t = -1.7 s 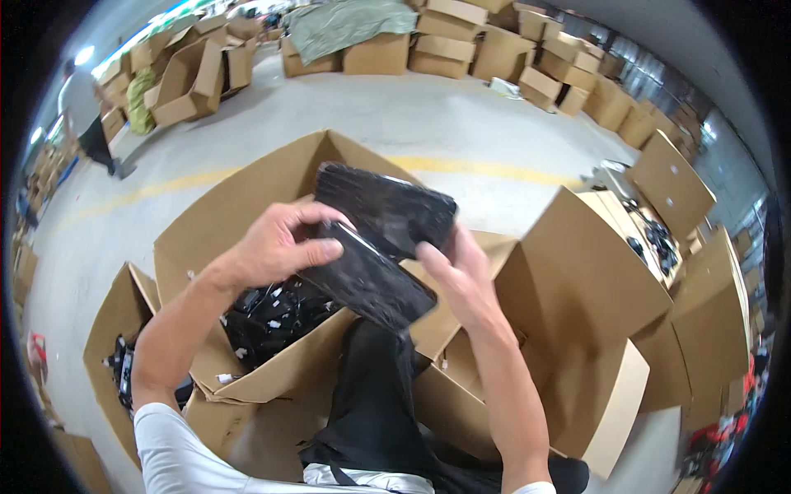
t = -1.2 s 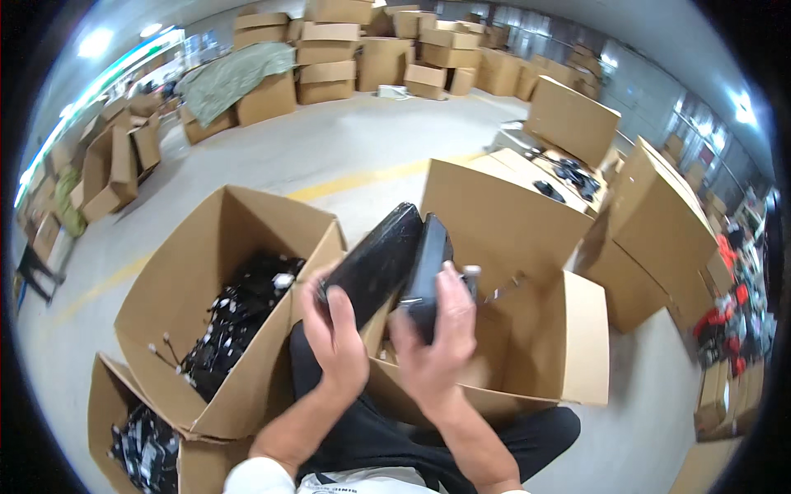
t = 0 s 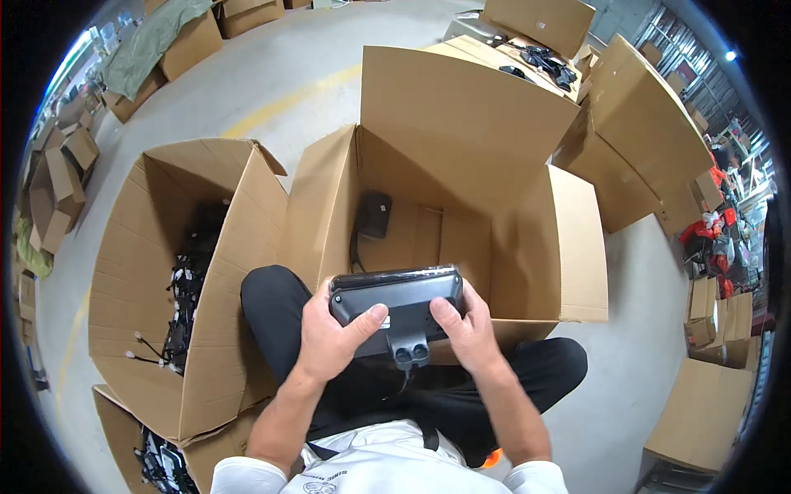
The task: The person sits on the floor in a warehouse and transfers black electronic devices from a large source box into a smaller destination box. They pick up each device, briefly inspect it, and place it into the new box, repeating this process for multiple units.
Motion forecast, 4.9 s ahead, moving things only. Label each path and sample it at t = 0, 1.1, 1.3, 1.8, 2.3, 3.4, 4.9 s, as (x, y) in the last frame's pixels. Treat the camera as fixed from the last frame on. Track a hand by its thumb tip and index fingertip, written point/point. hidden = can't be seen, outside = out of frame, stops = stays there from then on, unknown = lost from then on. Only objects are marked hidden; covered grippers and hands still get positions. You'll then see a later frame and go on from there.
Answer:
black display device: (395, 306) hidden hidden hidden hidden hidden (413, 216)
black display device: hidden hidden hidden hidden hidden (204, 241) (347, 313)
left hand: (386, 311)/(365, 288) (377, 199)/(380, 196) (380, 191)/(382, 193) (177, 292)/(171, 288) (200, 368)/(189, 329) (154, 249)/(187, 241) (337, 348)/(303, 289)
right hand: (433, 306)/(437, 280) (408, 227)/(406, 234) (393, 236)/(397, 236) (397, 296)/(404, 298) (396, 300)/(403, 302) (194, 258)/(202, 244) (452, 317)/(435, 277)

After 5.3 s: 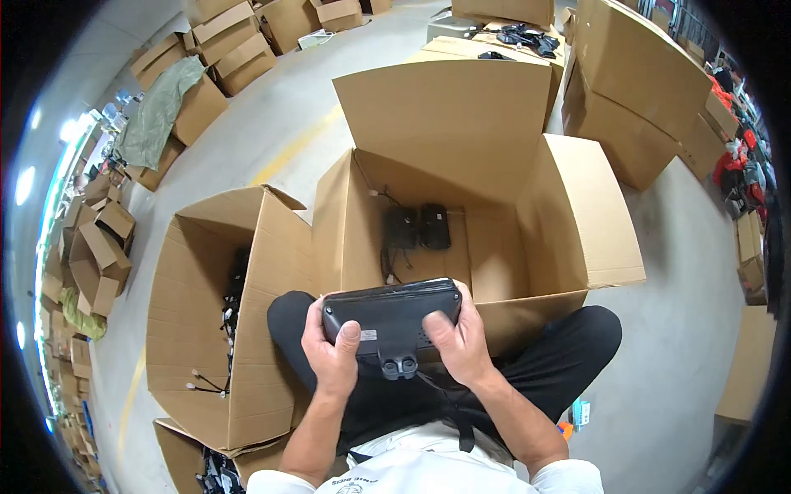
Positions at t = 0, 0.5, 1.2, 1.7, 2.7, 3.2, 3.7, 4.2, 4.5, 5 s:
black display device: (392, 319) (398, 263) (472, 221) (469, 221) stops
black display device: hidden hidden hidden hidden hidden (165, 235) (211, 202) (372, 274) (360, 318) (405, 310)
left hand: (363, 327)/(345, 297) (370, 258)/(369, 245) (361, 183)/(385, 193) (397, 193)/(408, 200) (252, 295)/(252, 299) (159, 261)/(168, 281) (182, 228)/(194, 242) (333, 290)/(330, 265) (354, 324)/(352, 270) (375, 293)/(381, 293)
right hand: (428, 310)/(431, 289) (423, 272)/(438, 247) (483, 225)/(483, 234) (442, 239)/(444, 241) (397, 331)/(400, 312) (328, 271)/(331, 259) (318, 228)/(302, 241) (389, 260)/(380, 244) (376, 336)/(364, 271) (421, 303)/(456, 267)

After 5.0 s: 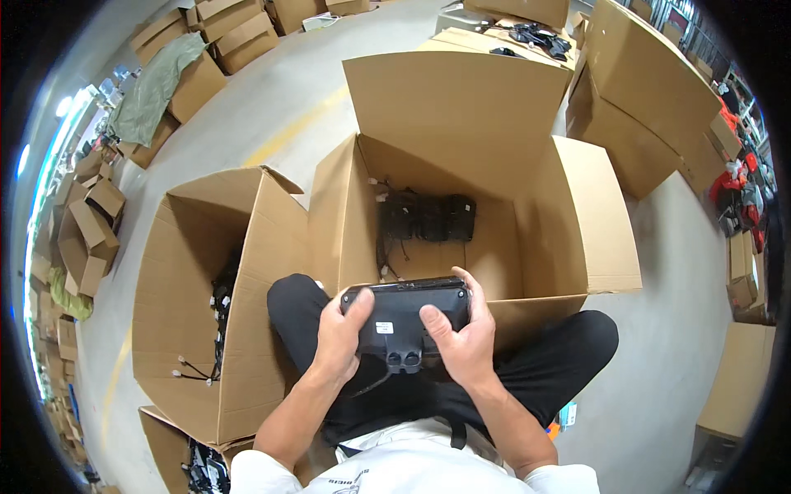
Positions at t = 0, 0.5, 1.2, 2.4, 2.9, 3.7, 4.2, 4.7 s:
black display device: (404, 315) (408, 319) (472, 171) (494, 215) stops
black display device: hidden hidden hidden hidden hidden (210, 280) (138, 235) (110, 222)
left hand: (373, 294)/(378, 292) (378, 305)/(383, 302) (368, 159)/(401, 168) (289, 147)/(299, 143) (251, 308)/(238, 297) (203, 311)/(204, 315) (128, 259)/(134, 267) (77, 255)/(93, 264)
right hand: (421, 308)/(458, 272) (426, 303)/(447, 289) (495, 166)/(485, 176) (415, 271)/(420, 275) (406, 320)/(411, 300) (397, 317)/(408, 295) (357, 299)/(362, 283) (227, 309)/(258, 263)

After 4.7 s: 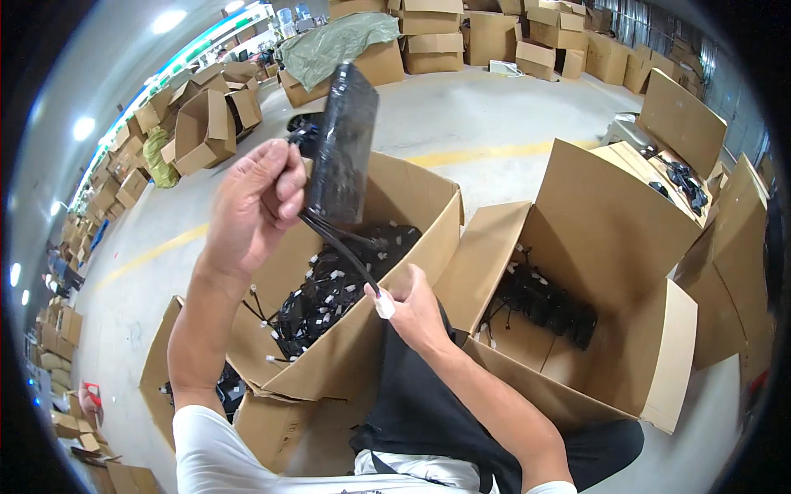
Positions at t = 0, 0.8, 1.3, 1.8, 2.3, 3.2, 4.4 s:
black display device: (342, 146) (648, 332) (543, 314) (529, 345) (552, 363) (566, 375) (538, 367)
black display device: hidden hidden (374, 220) (502, 371) (535, 385) (556, 391) (553, 391)
left hand: (278, 143)/(292, 165) (378, 296)/(367, 296) (351, 244)/(353, 237) (472, 393)/(507, 333) (537, 395)/(537, 335) (541, 404)/(550, 348) (563, 376)/(552, 342)
right hand: (370, 287)/(409, 264) (649, 335)/(648, 326) (553, 305)/(541, 298) (515, 383)/(504, 345) (572, 386)/(551, 376) (552, 415)/(589, 384) (533, 422)/(562, 418)

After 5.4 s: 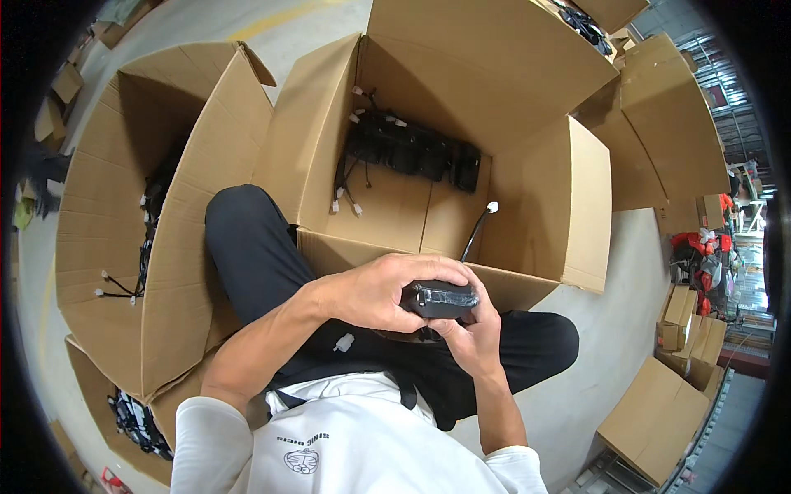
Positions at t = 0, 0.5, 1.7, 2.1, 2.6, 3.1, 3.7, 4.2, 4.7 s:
black display device: (441, 290) (434, 239) hidden hidden (375, 251) (369, 230) (382, 235) (432, 161) (495, 171)
black display device: (441, 304) (423, 291) (406, 250) (403, 251) (408, 255) (526, 115) (568, 36) stops
left hand: (423, 324)/(466, 284) (425, 292)/(450, 230) (384, 170)/(421, 197) (387, 172)/(420, 196) (372, 177)/(414, 201) (359, 176)/(373, 182) (371, 181)/(384, 190) (419, 81)/(433, 88) (195, 53)/(194, 46)
right hand: (427, 320)/(455, 267) (462, 305)/(473, 256) (436, 248)/(443, 243) (435, 248)/(440, 239) (450, 236)/(457, 232) (584, 78)/(572, 95) (602, 61)/(598, 69) (470, 202)/(471, 150) (505, 187)/(501, 159)

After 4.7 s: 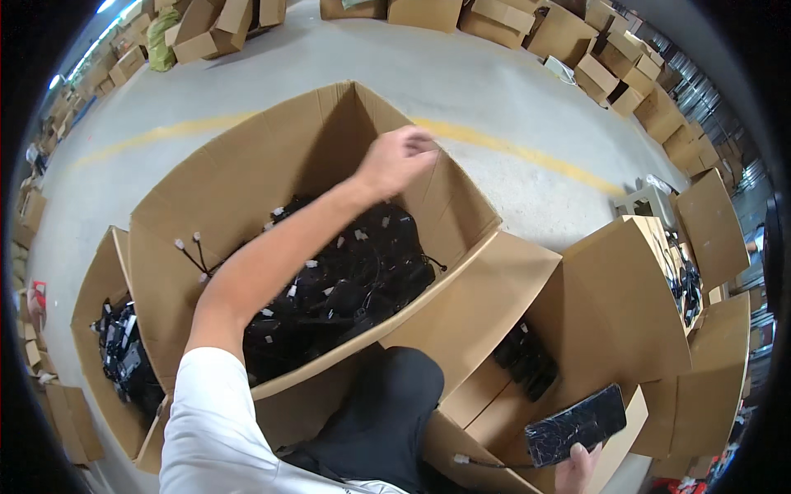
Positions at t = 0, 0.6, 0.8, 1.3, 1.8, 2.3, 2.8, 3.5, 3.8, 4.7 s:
black display device: (576, 426) (574, 409) (552, 364) (619, 476) (564, 423) (573, 451) (558, 426) (503, 454) (523, 462) hidden
black display device: hidden (364, 178) (461, 203) (575, 431) (536, 466) (542, 458) (515, 448) (491, 471) (505, 474) (564, 390)
left hand: (437, 165)/(434, 150) (348, 160)/(345, 165) (412, 174)/(424, 180) (556, 423)/(562, 423) (528, 462)/(523, 447) (504, 477)/(522, 457) (498, 466)/(501, 431) (473, 486)/(474, 449) (497, 490)/(500, 431) (532, 365)/(531, 364)
right hand: (577, 444)/(583, 416) (587, 405)/(578, 396) (576, 373)/(580, 352) (597, 487)/(617, 471) (551, 458)/(549, 439) (556, 463)/(566, 455) outside/(531, 489) (509, 484)/(526, 460) outside/(535, 463) (562, 393)/(562, 403)

